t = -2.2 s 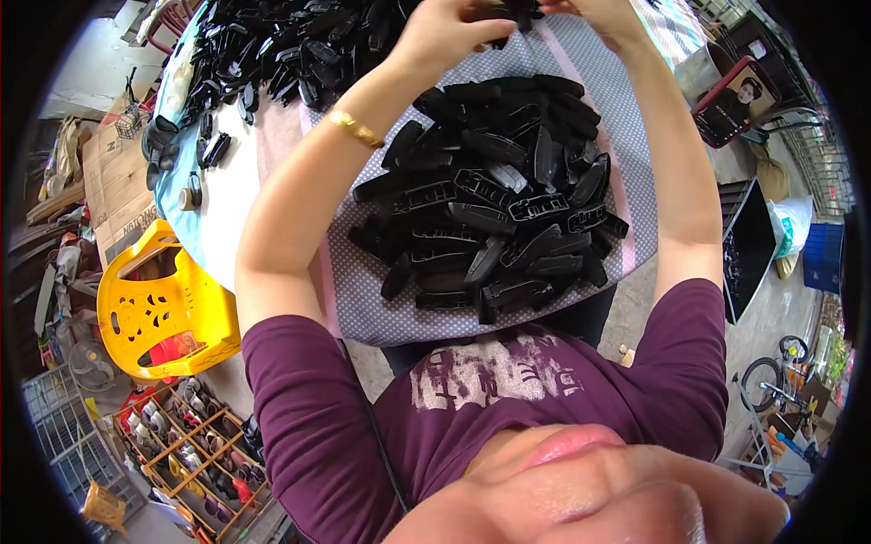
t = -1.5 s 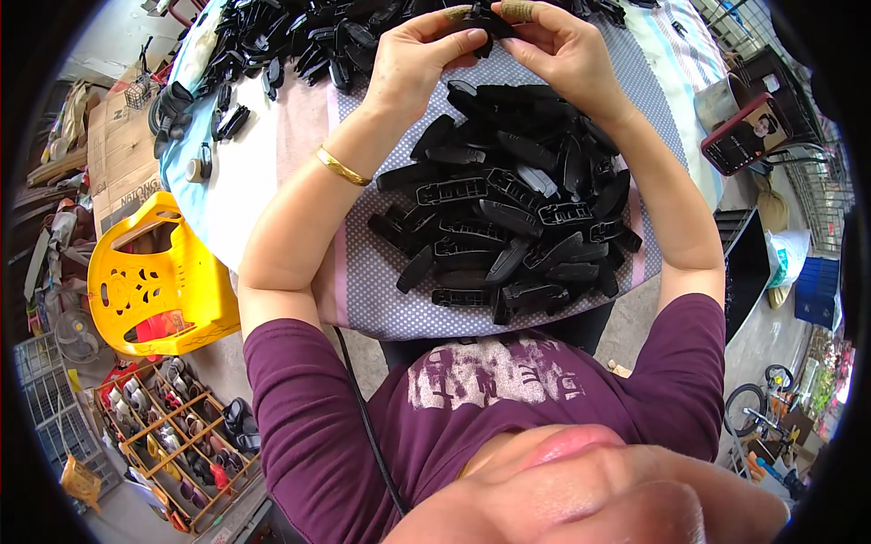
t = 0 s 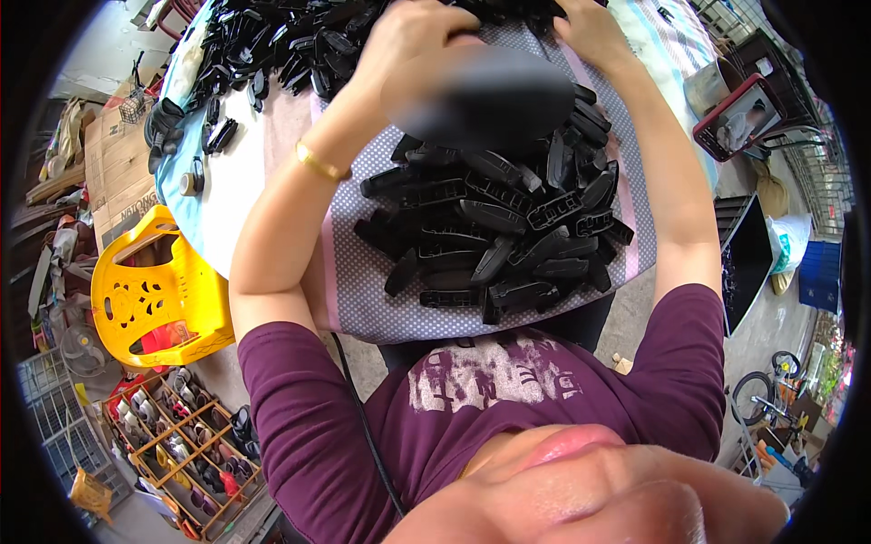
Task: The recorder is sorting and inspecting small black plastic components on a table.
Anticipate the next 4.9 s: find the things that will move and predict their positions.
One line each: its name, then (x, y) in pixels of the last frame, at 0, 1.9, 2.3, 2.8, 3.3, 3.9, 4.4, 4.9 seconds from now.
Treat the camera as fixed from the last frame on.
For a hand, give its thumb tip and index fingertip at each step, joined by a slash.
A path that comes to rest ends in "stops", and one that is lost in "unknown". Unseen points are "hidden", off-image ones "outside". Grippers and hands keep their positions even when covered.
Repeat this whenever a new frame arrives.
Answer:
black plastic clip: hidden (472, 18) (470, 18) (477, 29) (481, 50) (488, 142) stops
left hand: (472, 49)/(463, 23) (449, 31)/(445, 12) (449, 27)/(452, 6) (450, 23)/(467, 7) (496, 69)/(495, 7) (413, 42)/(413, 14) (441, 37)/(449, 19) (435, 40)/(447, 23)
right hand: (560, 19)/outside (493, 15)/(485, 13) (478, 24)/(481, 20) (468, 54)/(472, 36) (473, 72)/(476, 48) (480, 60)/(469, 37) (488, 19)/(470, 13) (482, 26)/(463, 20)

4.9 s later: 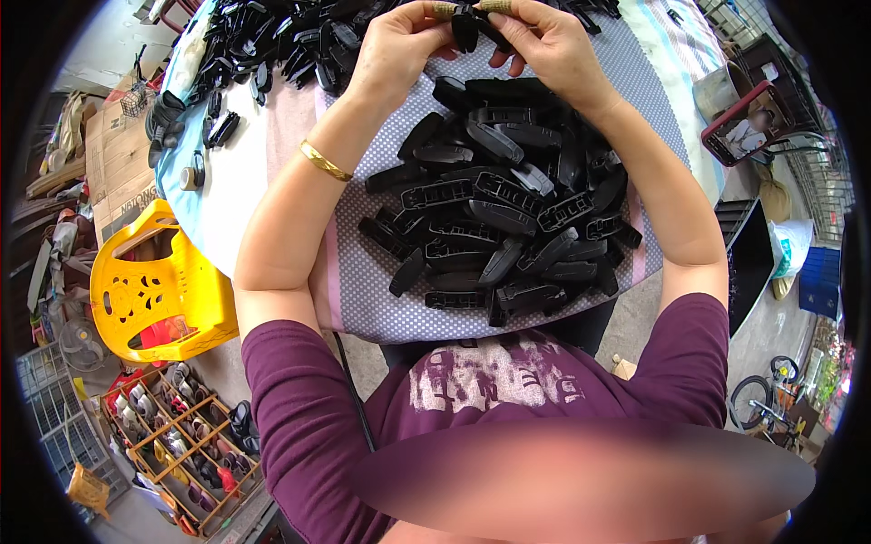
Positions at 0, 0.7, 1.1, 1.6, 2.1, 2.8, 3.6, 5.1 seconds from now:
black plastic clip: (468, 27) (487, 32) (529, 108) hidden hidden hidden hidden hidden
black plastic clip: hidden hidden hidden hidden (485, 12) (492, 18) (543, 139) hidden
left hand: (441, 35)/(454, 19) (454, 29)/(467, 14) (540, 136)/(562, 89) (496, 44)/(523, 10) (464, 18)/outside (456, 14)/outside (552, 157)/(579, 119) (467, 37)/(474, 11)
right hand: (491, 22)/(471, 16) (470, 57)/(471, 45) (554, 11)/outside (520, 29)/(505, 8) (514, 14)/outside (494, 35)/(490, 6) (536, 20)/(550, 18) (491, 22)/(475, 15)

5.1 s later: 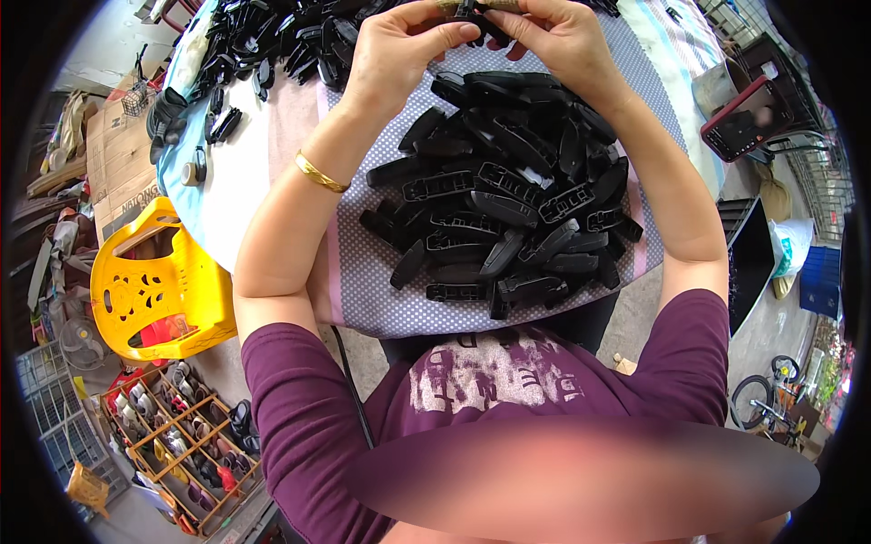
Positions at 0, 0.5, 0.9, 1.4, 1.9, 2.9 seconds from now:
black plastic clip: (476, 20) (482, 12) (485, 24) (506, 125) stops
black plastic clip: hidden hidden hidden (573, 18) (513, 7) (484, 24)
left hand: (467, 34)/(474, 9) (444, 27)/(446, 8) (452, 20)/(469, 3) (499, 62)/(509, 43) (476, 25)/(467, 9) (447, 27)/(461, 5)
right hand: (490, 19)/(475, 12) (481, 12)/outside (473, 50)/(480, 38) (576, 33)/(586, 27) outside (471, 52)/(475, 40)

